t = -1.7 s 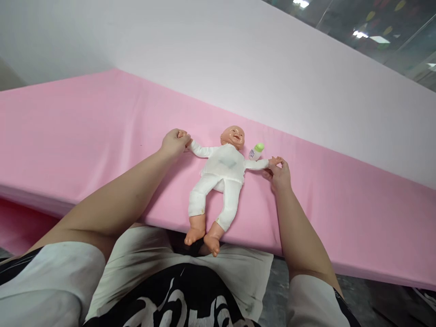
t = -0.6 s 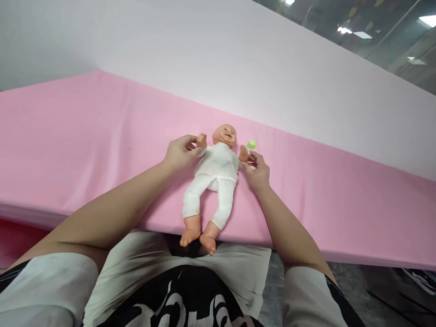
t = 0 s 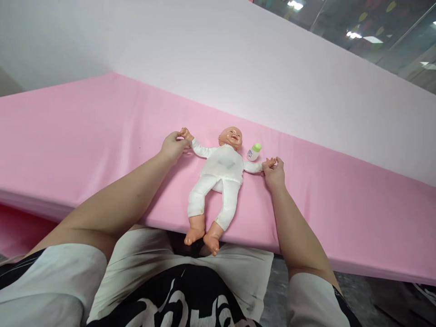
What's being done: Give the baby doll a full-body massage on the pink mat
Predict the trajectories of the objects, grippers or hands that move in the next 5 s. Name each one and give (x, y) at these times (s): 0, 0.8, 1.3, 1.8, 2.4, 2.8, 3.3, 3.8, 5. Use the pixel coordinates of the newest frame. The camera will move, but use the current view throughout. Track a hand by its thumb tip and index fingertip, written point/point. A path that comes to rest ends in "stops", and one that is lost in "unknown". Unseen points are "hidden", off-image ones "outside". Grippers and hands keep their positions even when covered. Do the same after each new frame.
left hand: (192, 143)/(187, 136) (204, 148)/(203, 142) (190, 148)/(189, 150) (191, 151)/(187, 155) (218, 195)/(231, 183) (216, 168)/(224, 159) (216, 194)/(224, 191) (215, 171)/(222, 166) (222, 199)/(219, 199)
right hand: (263, 163)/(276, 157) (249, 166)/(257, 153) (270, 166)/(279, 162) (271, 164)/(280, 162) (253, 161)/(256, 150) (241, 167)/(235, 158) (268, 159)/(273, 156) (260, 160)/(272, 152) unknown

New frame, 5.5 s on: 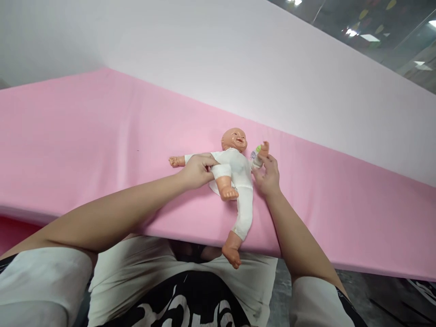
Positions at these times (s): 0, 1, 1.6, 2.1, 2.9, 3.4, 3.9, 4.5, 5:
left hand: (217, 174)/(221, 172) (227, 203)/(232, 201) (215, 172)/(217, 172) (217, 172)/(219, 173) (223, 186)/(220, 186) (218, 172)/(219, 173) (223, 211)/(222, 209) (214, 172)/(217, 173) (221, 179)/(221, 182)
right hand: (253, 169)/(257, 157) (272, 160)/(273, 156) (242, 174)/(241, 163) (240, 174)/(236, 166) (261, 164)/(260, 157) (240, 169)/(234, 166) (269, 163)/(271, 157) (247, 167)/(244, 158) (259, 162)/(254, 156)

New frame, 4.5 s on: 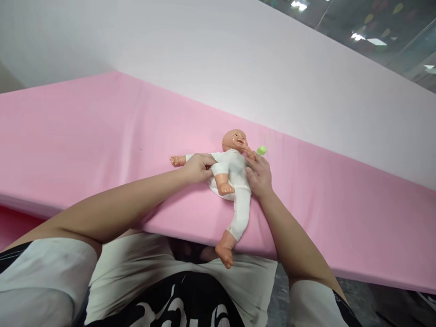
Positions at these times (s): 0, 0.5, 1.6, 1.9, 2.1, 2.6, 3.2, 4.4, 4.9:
baby doll in white outfit: (231, 176) (233, 175) (232, 176) (233, 176) (230, 177) (233, 176) (233, 175) (220, 174) (223, 176)
left hand: (215, 172)/(217, 173) (221, 179)/(221, 182) (216, 175)/(217, 176) (216, 172)/(218, 173) (218, 172)/(217, 172) (225, 184)/(226, 185) (215, 212)/(223, 212) (216, 164)/(209, 145) (214, 170)/(225, 160)
right hand: (247, 168)/(245, 159) (260, 164)/(255, 157) (265, 162)/(264, 160) (263, 163)/(264, 157) (239, 172)/(236, 165) (253, 168)/(256, 156) unknown

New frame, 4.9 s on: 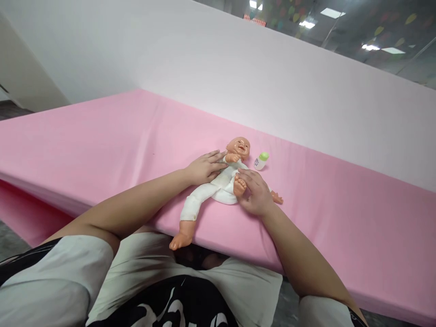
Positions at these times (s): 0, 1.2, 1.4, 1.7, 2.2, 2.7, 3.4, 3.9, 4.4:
left hand: (218, 174)/(228, 165) (218, 174)/(224, 156) (220, 179)/(228, 164) (217, 166)/(219, 149) unknown
right hand: (239, 190)/(234, 176) (234, 199)/(234, 186) (234, 189)/(238, 170) (224, 210)/(225, 187) (210, 253)/(214, 227) (232, 188)/(235, 170) (203, 262)/(217, 234) (206, 255)/(217, 225) (220, 238)/(228, 210)

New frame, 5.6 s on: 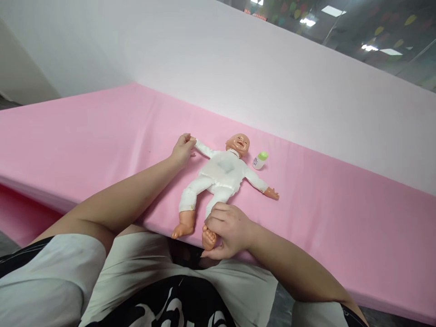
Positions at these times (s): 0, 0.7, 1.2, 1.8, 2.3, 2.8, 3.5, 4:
right hand: (199, 258)/(209, 234) (229, 190)/(233, 172) (202, 261)/(210, 230) (223, 207)/(231, 184) (217, 213)/(225, 191) (200, 255)/(206, 231) (218, 207)/(222, 189) (201, 252)/(209, 228)

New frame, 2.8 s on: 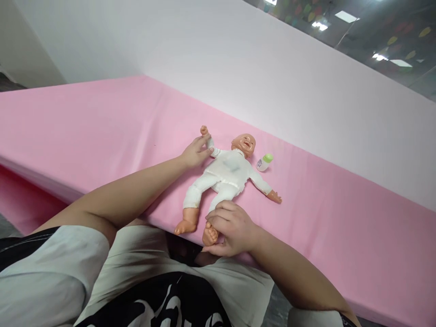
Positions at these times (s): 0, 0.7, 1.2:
right hand: (201, 254)/(208, 230) (222, 207)/(227, 189) (202, 251)/(211, 227)

